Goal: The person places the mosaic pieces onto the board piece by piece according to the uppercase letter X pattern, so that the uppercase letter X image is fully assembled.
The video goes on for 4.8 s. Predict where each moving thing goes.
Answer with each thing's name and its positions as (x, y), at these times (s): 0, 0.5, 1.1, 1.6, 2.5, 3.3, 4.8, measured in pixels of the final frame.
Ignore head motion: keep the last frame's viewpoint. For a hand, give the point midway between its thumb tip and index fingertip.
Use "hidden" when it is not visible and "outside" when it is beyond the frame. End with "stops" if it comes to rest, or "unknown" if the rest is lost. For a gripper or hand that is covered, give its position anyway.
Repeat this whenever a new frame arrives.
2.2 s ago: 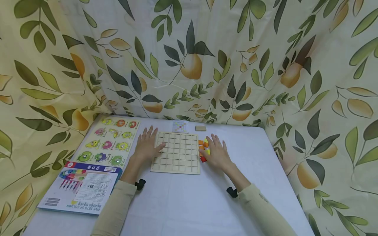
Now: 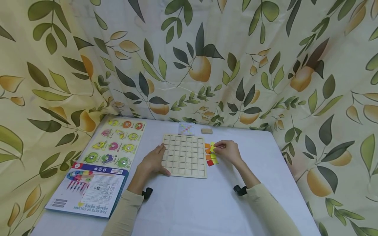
yellow square tile: (213, 148) (199, 142) (186, 141) (178, 141) (171, 141) stops
right hand: (221, 148) (207, 141) (194, 139) (186, 137) (180, 139) (195, 139) (222, 139)

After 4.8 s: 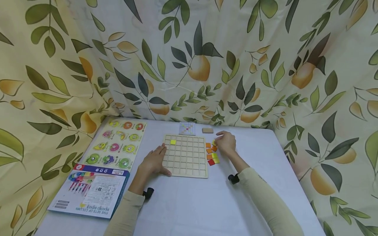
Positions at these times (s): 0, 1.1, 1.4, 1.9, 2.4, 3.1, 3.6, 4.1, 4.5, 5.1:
yellow square tile: (214, 143) (193, 141) (187, 143) (180, 145) (178, 147) stops
right hand: (223, 138) (201, 137) (194, 138) (187, 140) (185, 143) (185, 144) (184, 145) (185, 145) (184, 145) (198, 143)

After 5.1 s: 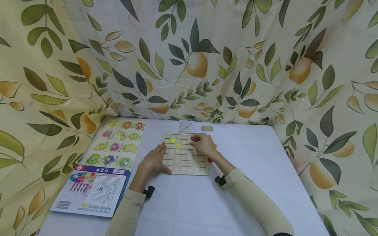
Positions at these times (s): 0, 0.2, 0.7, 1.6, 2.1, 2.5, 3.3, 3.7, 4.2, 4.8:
red square tile: (210, 161) (210, 161) (210, 161) (211, 159) (208, 153) (201, 150) (186, 149) stops
right hand: (197, 141) (204, 141) (216, 150) (218, 157) (216, 150) (208, 146) (193, 145) (191, 146) (191, 147) (209, 145)

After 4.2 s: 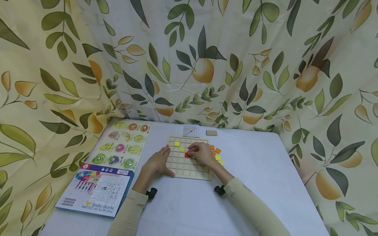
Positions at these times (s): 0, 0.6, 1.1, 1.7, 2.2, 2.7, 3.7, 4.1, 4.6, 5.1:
yellow square tile: hidden hidden (220, 163) (221, 162) (219, 162) (212, 158) (194, 160) stops
right hand: (195, 151) (212, 150) (225, 156) (227, 160) (227, 159) (219, 153) (201, 157) (201, 158) (208, 156) (220, 155)

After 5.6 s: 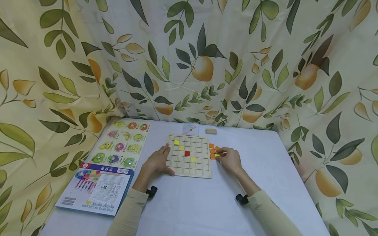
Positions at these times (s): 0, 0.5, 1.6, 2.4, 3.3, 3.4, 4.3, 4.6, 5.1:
yellow square tile: (217, 155) (218, 156) (203, 161) (199, 166) stops
orange square tile: (217, 148) (217, 148) (217, 148) (217, 148) (218, 149) (218, 148) (218, 148) (215, 144) (203, 143)
right hand: (223, 155) (226, 155) (211, 158) (206, 163) (223, 150) (224, 149) (225, 146) (222, 142) (212, 140)

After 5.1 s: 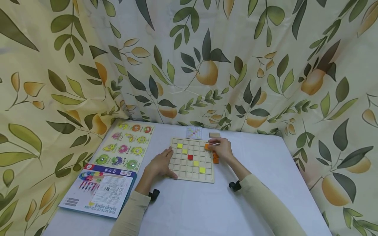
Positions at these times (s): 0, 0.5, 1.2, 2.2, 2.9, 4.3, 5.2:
orange square tile: hidden hidden hidden (216, 150) (205, 149) (196, 153) (196, 153)
right hand: (215, 144) (210, 145) (217, 144) (223, 147) (212, 147) (204, 150) (221, 152)

